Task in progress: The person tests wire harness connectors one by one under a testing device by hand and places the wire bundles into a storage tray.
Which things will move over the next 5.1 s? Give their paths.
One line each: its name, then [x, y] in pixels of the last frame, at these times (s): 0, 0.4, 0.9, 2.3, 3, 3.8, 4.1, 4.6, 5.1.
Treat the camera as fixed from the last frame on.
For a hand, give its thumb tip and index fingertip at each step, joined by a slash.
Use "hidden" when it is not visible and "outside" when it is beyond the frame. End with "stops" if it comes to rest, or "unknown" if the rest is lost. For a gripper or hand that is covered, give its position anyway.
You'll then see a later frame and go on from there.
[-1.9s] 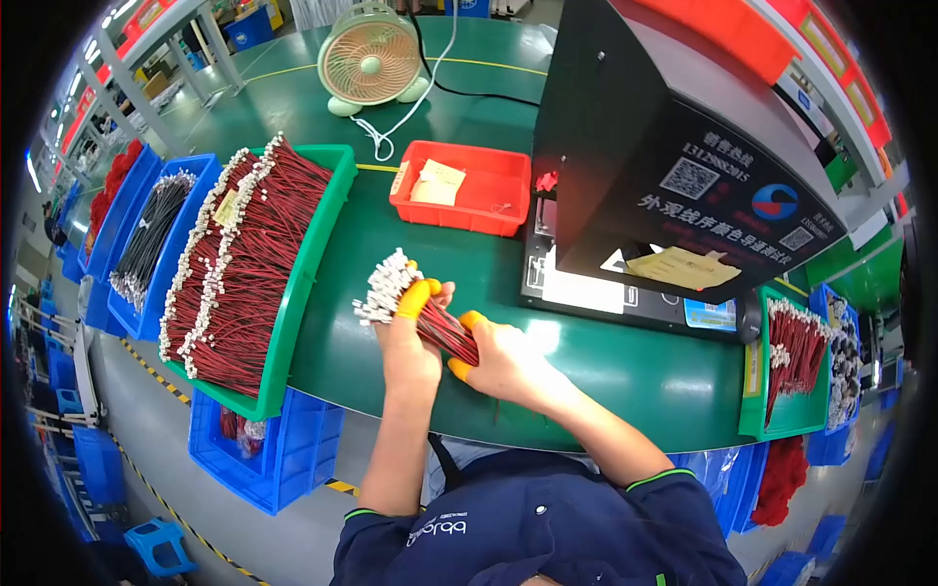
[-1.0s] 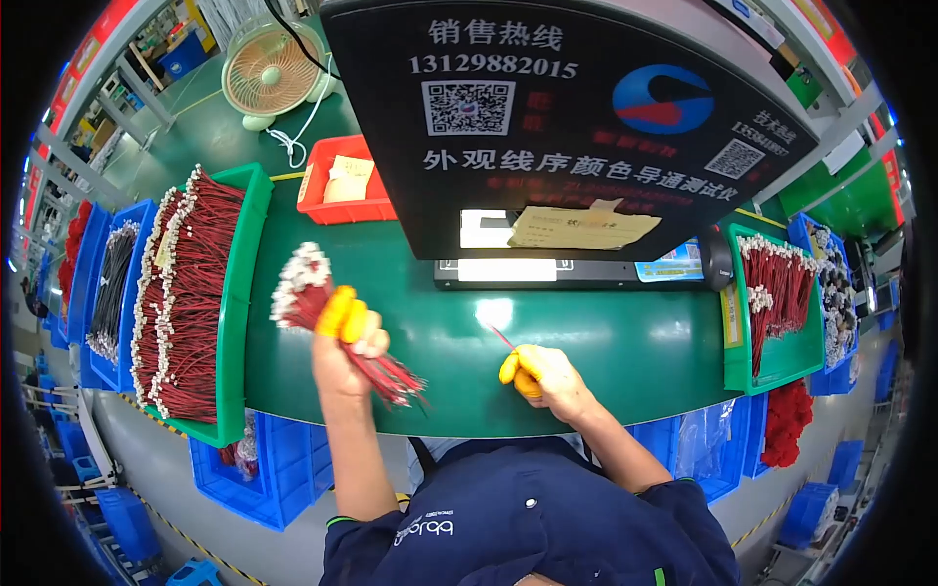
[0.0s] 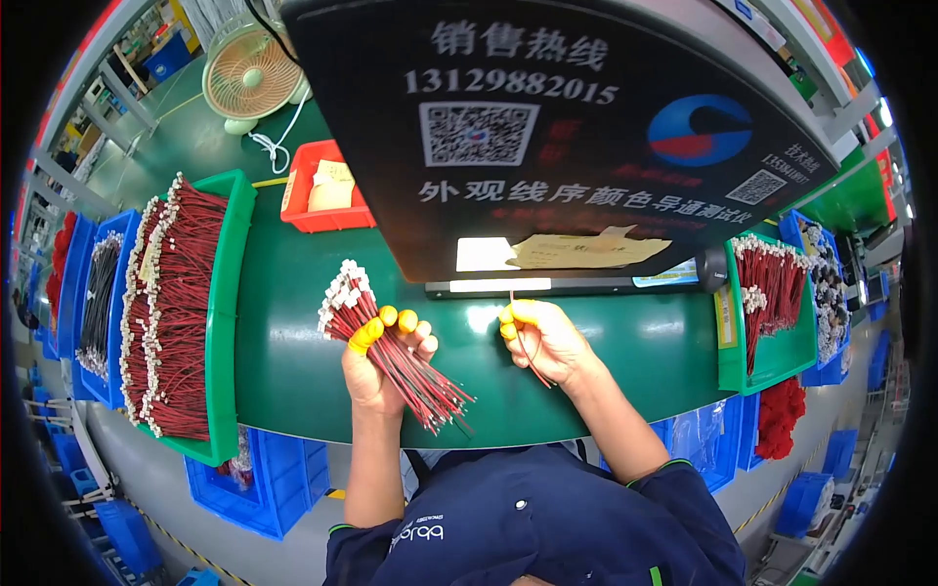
bundle of red wires with white connectors: [387, 346] [395, 343] [354, 361] [440, 363] [430, 361] [438, 363] [440, 362] stops
single red wire with white connector: [523, 346] [495, 369] [495, 369] [495, 369] [495, 369] [495, 369] hidden hidden hidden
left hand: [374, 323]/[388, 319] [379, 314]/[391, 311] [401, 358]/[394, 346] [457, 363]/[467, 359] [449, 353]/[449, 342] [456, 358]/[458, 348] [468, 357]/[467, 349] [483, 359]/[478, 353] [473, 352]/[472, 347]
right hand: [516, 304]/[506, 321] [473, 399]/[459, 400] [535, 371]/[540, 359] [481, 383]/[480, 387] [520, 303]/[517, 317] [496, 329]/[497, 332] [516, 296]/[514, 313] [489, 339]/[487, 334] [490, 332]/[487, 341]

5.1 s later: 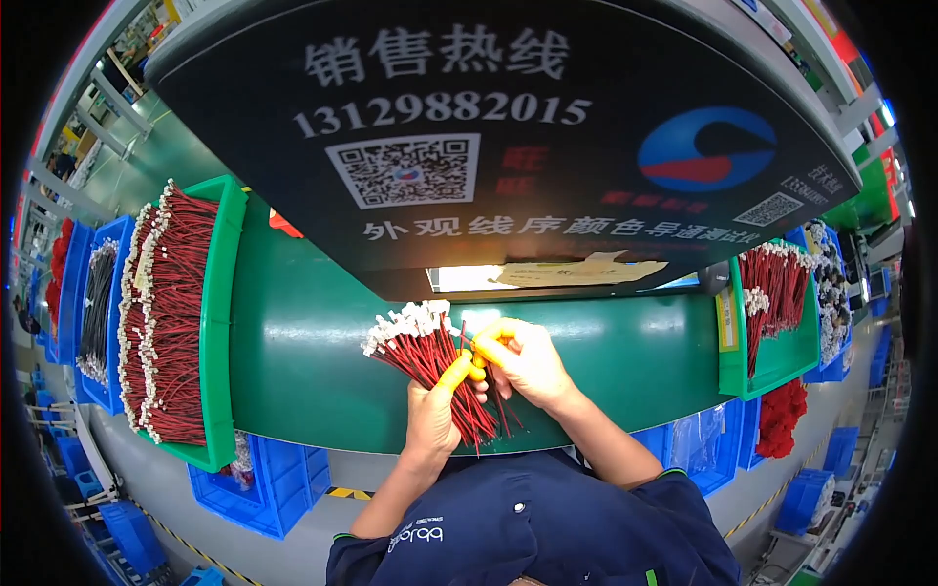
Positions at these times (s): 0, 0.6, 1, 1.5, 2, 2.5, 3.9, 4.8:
single red wire with white connector: [490, 375] [536, 359] hidden hidden hidden hidden hidden hidden
single red wire with white connector: hidden hidden [475, 348] [538, 354] [531, 356] hidden hidden hidden
left hand: [464, 361]/[463, 355] [448, 363]/[448, 354] [459, 362]/[456, 352] [460, 361]/[454, 353] [461, 364]/[461, 356] [474, 377]/[477, 358] [456, 363]/[454, 351] [460, 362]/[454, 356]
right hand: [481, 340]/[478, 349] [517, 304]/[511, 310] [477, 344]/[472, 344] [509, 304]/[505, 321] [511, 300]/[504, 316] [475, 352]/[467, 349] [481, 349]/[478, 336] [498, 317]/[488, 323]

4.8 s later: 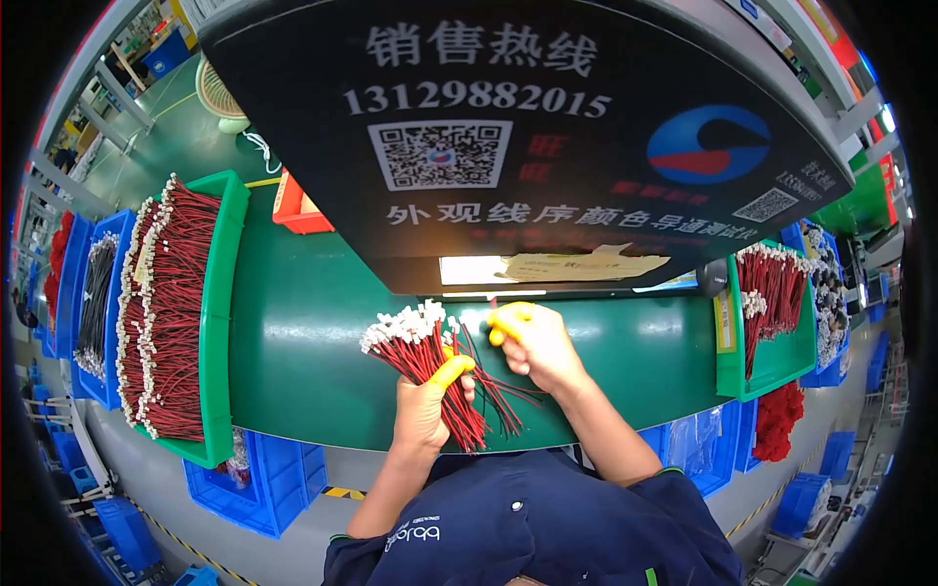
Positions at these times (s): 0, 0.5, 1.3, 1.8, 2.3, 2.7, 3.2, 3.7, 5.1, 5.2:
bundle of red wires with white connectors: [431, 371] [447, 373] [441, 369] [439, 373] [443, 372] [441, 369] [439, 373] [378, 381] [444, 376] [444, 376]
single red wire with white connector: hidden hidden [491, 343] [506, 365] hidden hidden hidden hidden hidden hidden
single red wire with white connector: hidden hidden hidden hidden [481, 336] [480, 337] [477, 342] [504, 355] hidden hidden
left hand: [463, 360]/[456, 353] [470, 361]/[467, 349] [462, 359]/[461, 344] [459, 363]/[458, 352] [462, 357]/[461, 349] [453, 352]/[455, 345] [450, 360]/[456, 349] [393, 370]/[391, 360] [464, 364]/[463, 351] [465, 364]/[462, 352]
right hand: [501, 315]/[491, 321] [477, 353]/[475, 344] [493, 324]/[488, 339] [498, 313]/[493, 326] [491, 334]/[495, 321] [499, 334]/[497, 317] [492, 324]/[481, 329] [514, 293]/[502, 302] stops

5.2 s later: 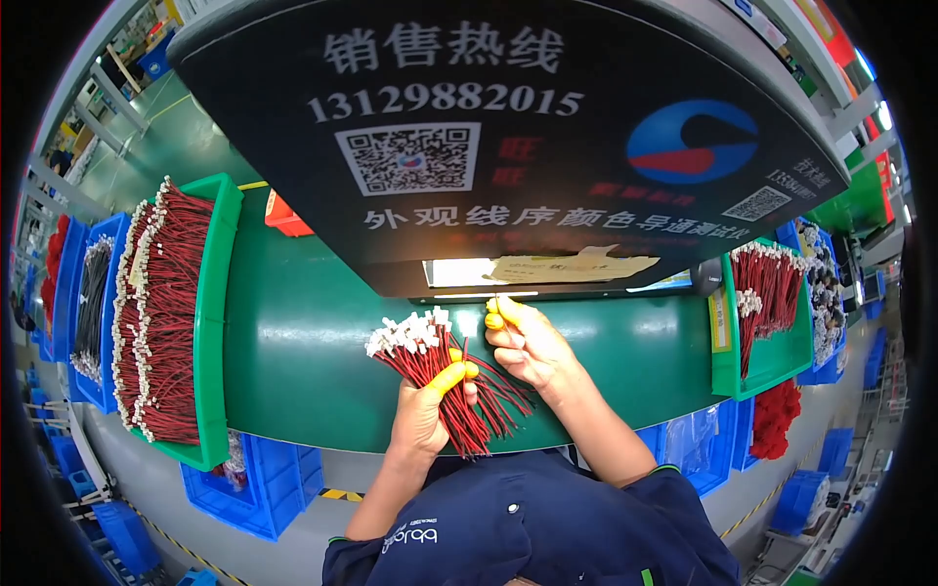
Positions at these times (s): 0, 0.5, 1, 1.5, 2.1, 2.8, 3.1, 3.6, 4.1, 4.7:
right hand: [504, 294]/[495, 310] [500, 298]/[493, 318] [467, 343]/[461, 322] [494, 305]/[488, 322] [470, 343]/[463, 346] [472, 345]/[465, 343] [507, 295]/[501, 312] [474, 341]/[469, 350] [506, 295]/[499, 313] [508, 298]/[501, 314]

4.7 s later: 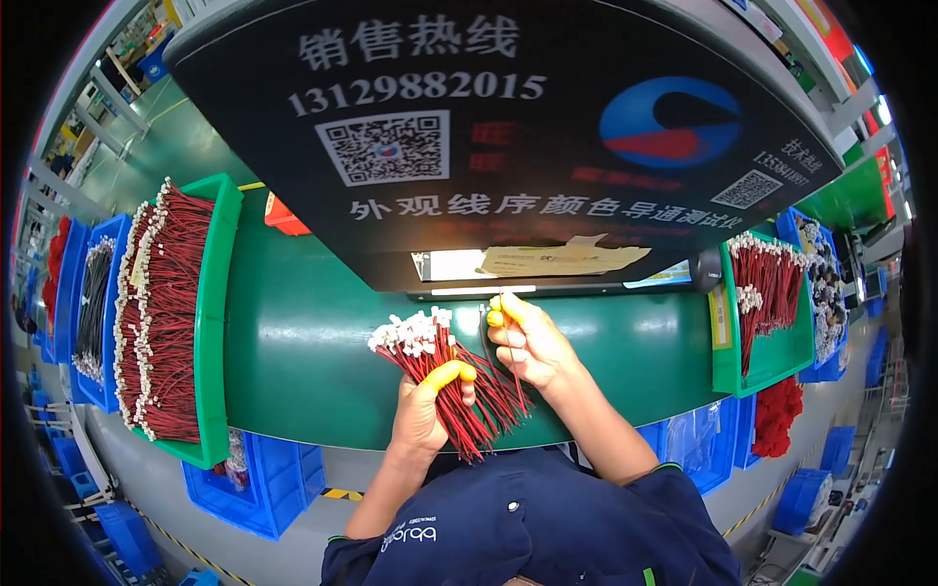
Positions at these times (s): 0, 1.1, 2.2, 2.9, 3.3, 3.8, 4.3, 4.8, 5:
bundle of red wires with white connectors: [435, 377] [438, 379] [437, 377] [373, 393] [367, 392] [372, 393] [400, 382] [439, 372] [442, 371]
single red wire with white connector: hidden hidden hidden [541, 343] [477, 355] [474, 347] [511, 356] hidden hidden
left hand: [455, 364]/[454, 352] [455, 362]/[457, 355] [457, 357]/[458, 351] [381, 377]/[388, 366] [379, 371]/[382, 367] [383, 372]/[385, 362] [413, 366]/[417, 356] [457, 356]/[455, 343] [459, 354]/[459, 348]
right hand: [505, 295]/[499, 311] [502, 295]/[492, 310] [490, 314]/[481, 321] [511, 289]/[498, 303] [476, 339]/[486, 334] [471, 361]/[481, 357] [508, 311]/[501, 331] [474, 340]/[469, 341] [502, 306]/[493, 314]

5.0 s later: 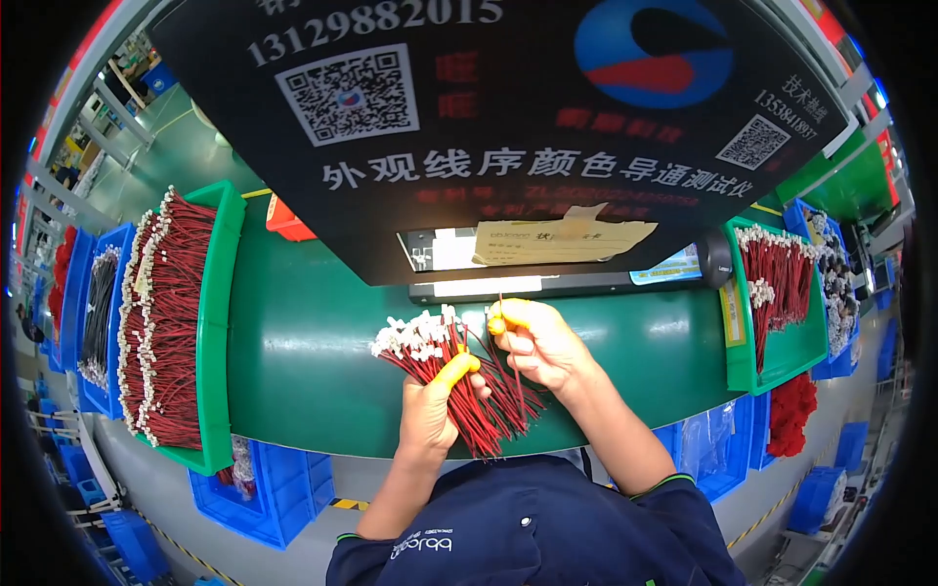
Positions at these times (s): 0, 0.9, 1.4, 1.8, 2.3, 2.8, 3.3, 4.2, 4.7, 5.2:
bundle of red wires with white connectors: [446, 375] [452, 372] [442, 374] [442, 374] [446, 376] [444, 385] [382, 415] [437, 385] stops
single red wire with white connector: hidden hidden hidden hidden hidden [480, 343] [490, 370] hidden hidden hidden
left hand: [464, 356]/[463, 350] [472, 353]/[471, 343] [460, 353]/[460, 341] [453, 349]/[460, 341] [464, 358]/[465, 347] [465, 368]/[469, 359] [386, 398]/[398, 389] [459, 363]/[460, 355] [448, 368]/[458, 353] [463, 361]/[462, 349]
right hand: [506, 306]/[498, 315] [482, 326]/[478, 336] [493, 313]/[487, 313] [505, 296]/[499, 314] [478, 327]/[472, 321] [491, 314]/[485, 328] [502, 296]/[494, 309] [498, 292]/[491, 310] [501, 300]/[496, 317] [475, 338]/[471, 346]

